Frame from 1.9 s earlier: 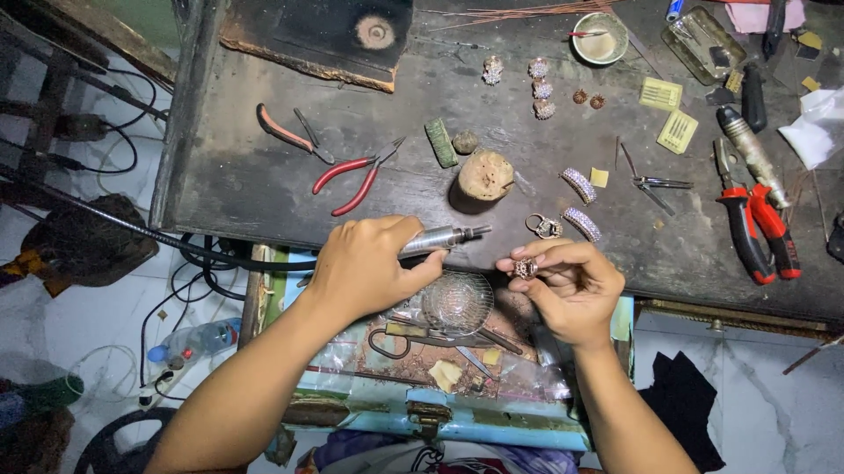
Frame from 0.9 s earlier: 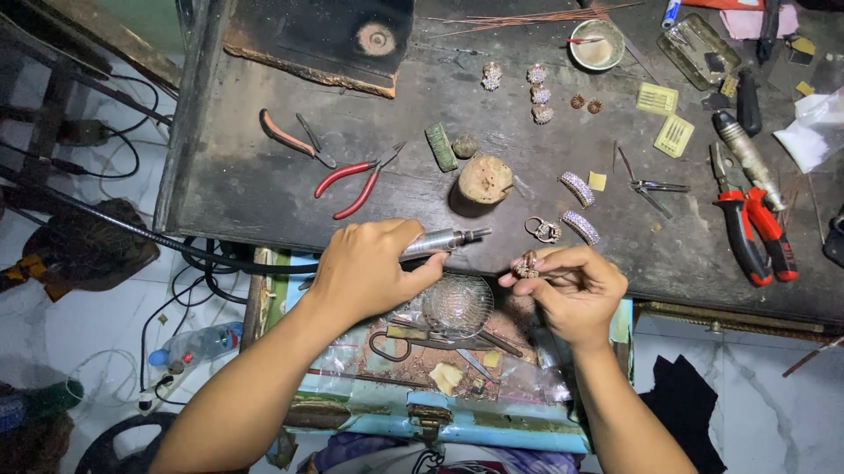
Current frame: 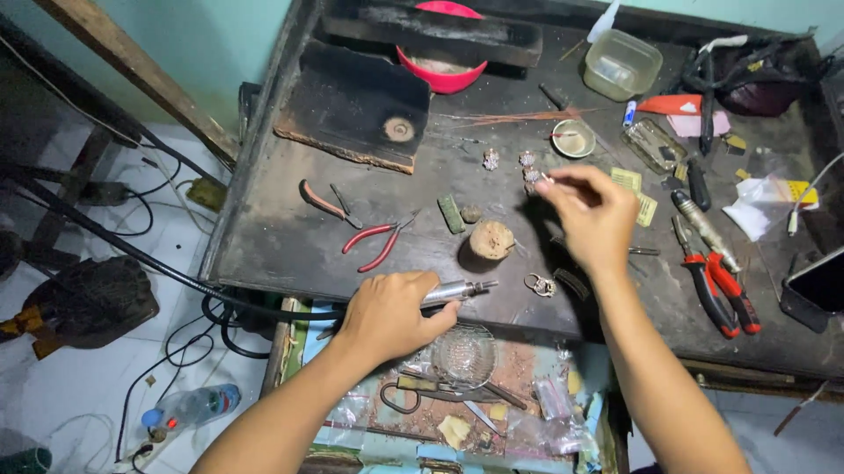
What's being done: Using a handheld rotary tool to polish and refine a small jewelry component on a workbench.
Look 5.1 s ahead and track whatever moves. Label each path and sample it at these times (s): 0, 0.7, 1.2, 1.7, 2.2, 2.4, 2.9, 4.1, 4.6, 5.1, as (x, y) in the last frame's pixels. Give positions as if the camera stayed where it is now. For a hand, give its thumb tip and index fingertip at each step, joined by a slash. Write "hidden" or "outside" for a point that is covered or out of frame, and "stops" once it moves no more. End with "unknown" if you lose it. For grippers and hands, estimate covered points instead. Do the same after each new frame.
silver rotary tool handpiece: (443, 294) (448, 290) (447, 287) (448, 288) (447, 288) (451, 293) (455, 298) (467, 301) stops
jeweled cluster ring: (541, 180) (495, 139) (496, 140) (498, 142) (506, 147) stops
jeweled cluster ring: (535, 282) (535, 282) (535, 282) (535, 282) (535, 282) (535, 282) (519, 300) (524, 294) stops
left hand: (452, 307)/(429, 302) (456, 305)/(432, 299) (456, 302)/(430, 297) (456, 301)/(430, 297) (457, 303)/(431, 300) (461, 307)/(434, 302) (466, 314)/(443, 308) (479, 314)/(461, 302) stops
right hand: (539, 183)/(555, 170) (504, 137)/(503, 131) (503, 138)/(501, 132) (503, 135)/(501, 128) (576, 228)/(574, 218) (545, 296)/(545, 267) (513, 311)/(524, 295) (523, 299)/(532, 299) stops

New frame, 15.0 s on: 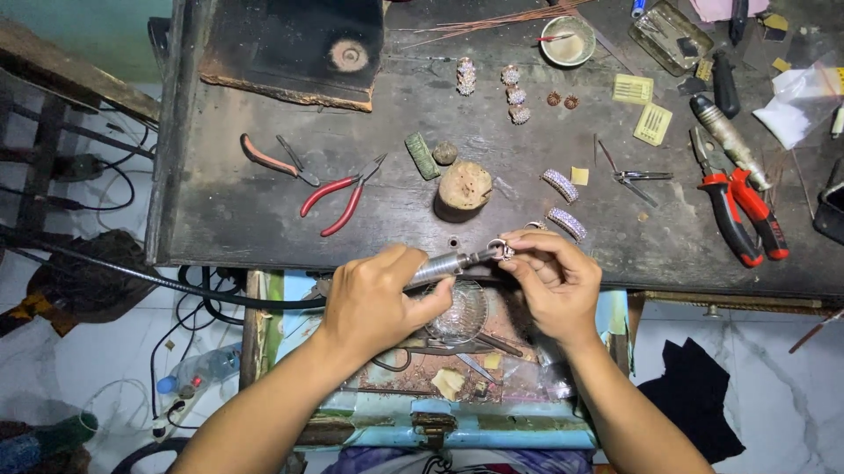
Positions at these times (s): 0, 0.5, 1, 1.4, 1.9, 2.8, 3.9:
left hand: (448, 283)/(423, 271) (444, 282)/(419, 272) (449, 288)/(425, 280) (446, 285)/(422, 277) (441, 271)/(417, 264) (449, 288)/(427, 282) (445, 283)/(410, 283)

